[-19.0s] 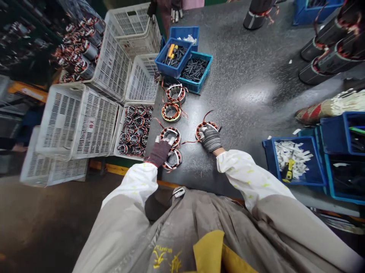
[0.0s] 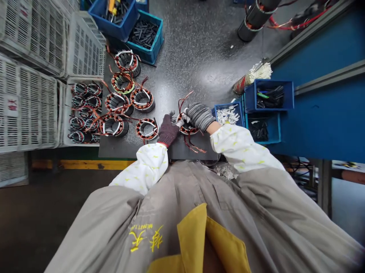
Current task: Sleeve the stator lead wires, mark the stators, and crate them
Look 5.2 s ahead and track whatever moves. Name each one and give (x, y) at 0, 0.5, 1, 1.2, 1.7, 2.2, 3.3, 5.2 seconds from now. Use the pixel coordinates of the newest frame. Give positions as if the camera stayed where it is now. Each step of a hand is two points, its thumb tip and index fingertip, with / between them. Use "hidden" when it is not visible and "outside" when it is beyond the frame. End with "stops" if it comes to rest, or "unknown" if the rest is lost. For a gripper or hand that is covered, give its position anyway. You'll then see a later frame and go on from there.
copper-wound stator with lead wires: (188, 123) (186, 123) (187, 119) (182, 115) (188, 115) (184, 121) (187, 122) (181, 91)
short black insulating sleeve: hidden hidden hidden hidden hidden hidden (202, 115) (193, 81)
left hand: (182, 122)/(174, 114) (181, 119)/(176, 112) (201, 115)/(201, 109) (205, 119)/(201, 119) (208, 110)/(208, 107) (190, 116)/(190, 114) (189, 116)/(190, 113) (194, 101)/(183, 100)
right hand: (185, 116)/(188, 114) (189, 110)/(189, 112) (193, 127)/(191, 124) (198, 129)/(194, 127) (247, 129)/(249, 127) (223, 119)/(217, 117) (206, 112)/(202, 112) (257, 128)/(258, 129)

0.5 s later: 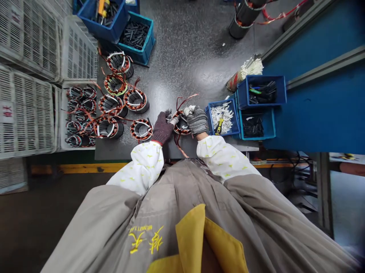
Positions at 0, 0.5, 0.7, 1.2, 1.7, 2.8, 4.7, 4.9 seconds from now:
copper-wound stator with lead wires: (182, 123) (181, 119) (174, 115) (178, 115) (177, 122) (180, 122) (172, 92) (175, 95)
short black insulating sleeve: hidden hidden hidden hidden hidden (197, 114) (186, 81) (188, 85)
left hand: (175, 119)/(170, 112) (194, 114)/(195, 108) (200, 117)/(196, 118) (201, 108)/(201, 106) (184, 116)/(184, 113) (183, 115)/(184, 113) (188, 100)/(177, 100) (183, 97)/(179, 94)
right hand: (183, 110)/(183, 112) (188, 126)/(186, 124) (193, 128)/(189, 126) (243, 126)/(245, 124) (217, 117)/(212, 115) (199, 111)/(196, 111) (253, 125)/(254, 126) (245, 125)/(248, 127)

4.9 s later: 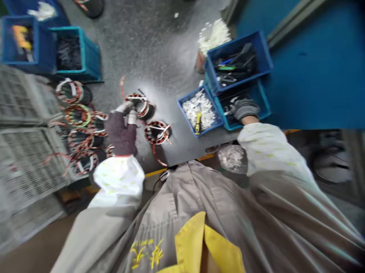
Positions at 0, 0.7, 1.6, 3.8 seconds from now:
copper-wound stator with lead wires: (157, 133) (159, 143) (155, 147) (158, 148)
left hand: (135, 115)/(133, 110) (161, 139)/(161, 133) (157, 142)/(157, 140) (158, 141)/(157, 137)
right hand: (229, 109)/(233, 109) (228, 108)/(232, 105) (178, 131)/(179, 130) unknown

